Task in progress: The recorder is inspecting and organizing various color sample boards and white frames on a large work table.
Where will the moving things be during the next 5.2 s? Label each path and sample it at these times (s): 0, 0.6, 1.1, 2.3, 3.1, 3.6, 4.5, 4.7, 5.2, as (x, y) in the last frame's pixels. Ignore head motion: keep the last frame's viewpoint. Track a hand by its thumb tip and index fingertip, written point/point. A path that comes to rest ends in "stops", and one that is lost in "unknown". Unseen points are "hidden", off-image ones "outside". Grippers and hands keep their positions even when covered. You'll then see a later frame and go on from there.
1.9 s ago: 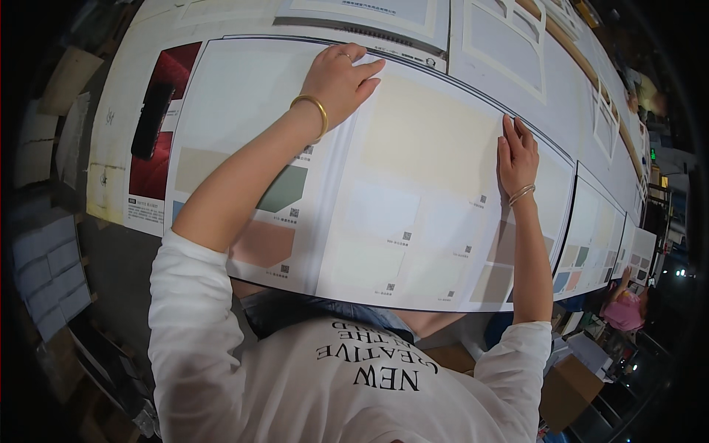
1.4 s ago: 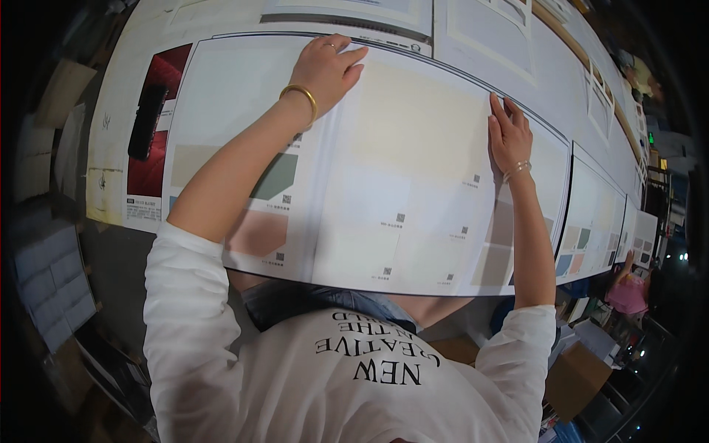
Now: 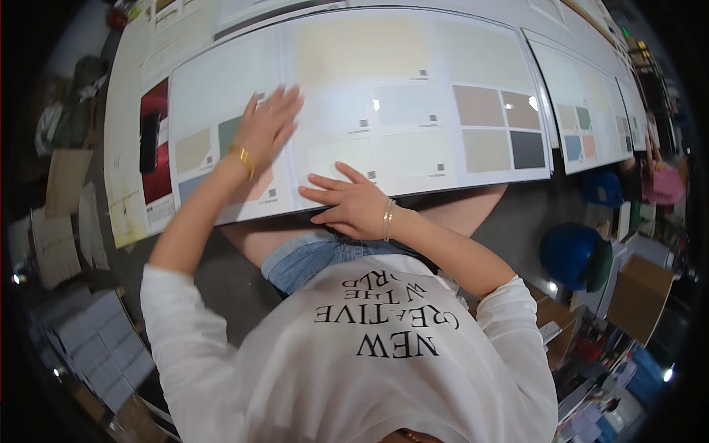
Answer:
tri-fold color sample board: (371, 97) (371, 97) (371, 97) (360, 91) (427, 110) (546, 115) (568, 93) (601, 107) (595, 101)
left hand: (289, 124)/(299, 99) (290, 216)/(295, 191) (288, 223)/(291, 202) (287, 253)/(289, 241) (185, 233)/(198, 220) (450, 184)/(457, 176) (307, 201)/(306, 183) (310, 199)/(311, 180) (325, 211)/(320, 170)
right hand: (334, 226)/(318, 222) (410, 203)/(430, 157) (395, 36)/(408, 18) (462, 176)/(453, 189) (535, 187)/(537, 176) (607, 178)/(604, 187) (580, 152)/(572, 163) (592, 147)/(600, 153) (498, 151)/(511, 125)

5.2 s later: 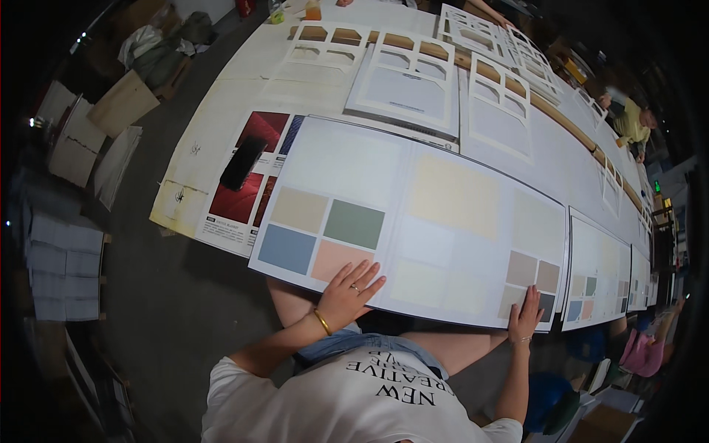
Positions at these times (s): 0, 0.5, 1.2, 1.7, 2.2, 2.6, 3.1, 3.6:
white cut-out paper frame: (410, 78) (410, 78) (410, 78) (405, 81) (401, 79) (400, 79) (465, 73) (488, 165)
left hand: (368, 309)/(384, 277) (378, 312)/(393, 287) (373, 129)/(379, 114) (358, 121)/(370, 105) (359, 107)/(369, 97) (381, 60)/(391, 53) outside unknown

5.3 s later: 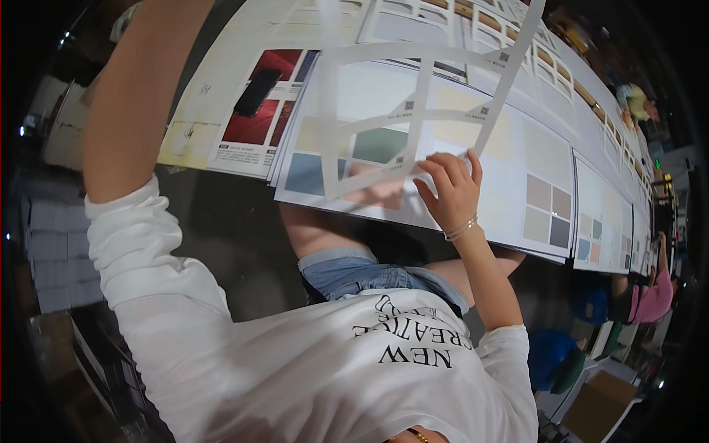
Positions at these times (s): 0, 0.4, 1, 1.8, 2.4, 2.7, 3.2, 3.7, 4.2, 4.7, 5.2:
white cut-out paper frame: (427, 53) (396, 82) (375, 111) (372, 120) stops
right hand: (420, 179)/(422, 164) (390, 219)/(387, 206) (371, 222)/(362, 206) stops

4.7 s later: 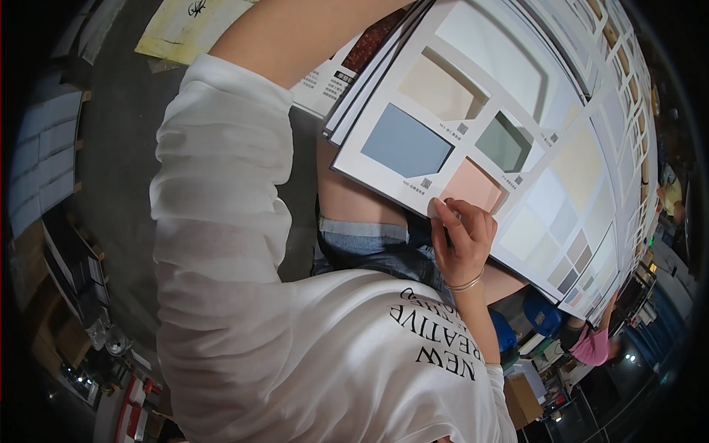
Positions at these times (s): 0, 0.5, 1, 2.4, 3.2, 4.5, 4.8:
left hand: outside outside outside outside outside (342, 124)/(369, 79) (354, 144)/(380, 97)
right hand: (440, 221)/(438, 201) (437, 220)/(437, 200) (435, 222)/(435, 202) (428, 221)/(455, 184) (447, 17)/(477, 1) (506, 115)/(529, 93) (505, 112)/(529, 92)

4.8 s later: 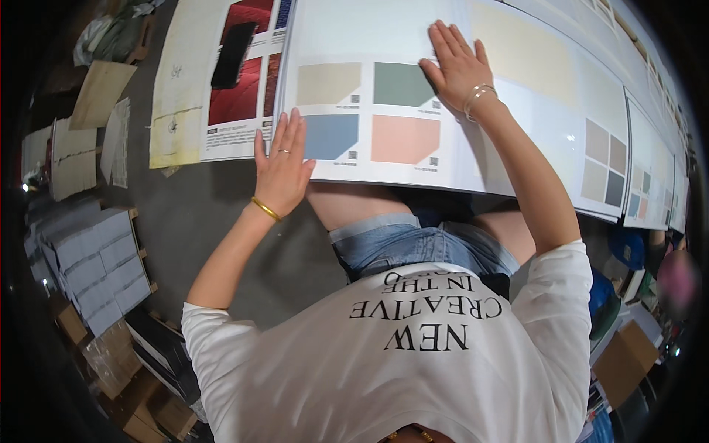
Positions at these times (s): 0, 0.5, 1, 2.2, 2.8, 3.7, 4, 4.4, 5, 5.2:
left hand: (314, 163)/(306, 120) (446, 205)/(457, 154) (318, 128)/(306, 88) (324, 96)/(325, 57) (317, 90)/(315, 54) (358, 171)/(381, 151) (358, 179)/(371, 153) (441, 109)/(463, 99) outside outside

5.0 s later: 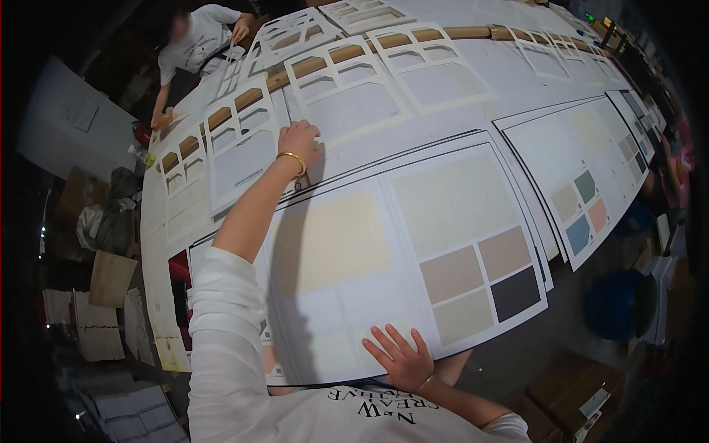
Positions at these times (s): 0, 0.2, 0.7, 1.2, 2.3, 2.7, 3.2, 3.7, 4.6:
white cut-out paper frame: (341, 89) (345, 87) (348, 90) (349, 91) (297, 345) (285, 376) (285, 375) (277, 343) (332, 302)
left hand: (314, 152)/(315, 138) (326, 155)/(325, 141) (329, 157)/(324, 137) (330, 146)/(325, 134) (118, 329)/(141, 271) (149, 253)/(126, 233) (131, 283)/(93, 276) unknown
right hand: (385, 362)/(366, 340) (388, 358)/(367, 340) (389, 358)/(367, 340) (386, 365)/(365, 337) (372, 280)/(345, 273) (330, 365)/(289, 362) (336, 372)/(302, 367) (350, 375)/(342, 368) (375, 374)/(367, 362)

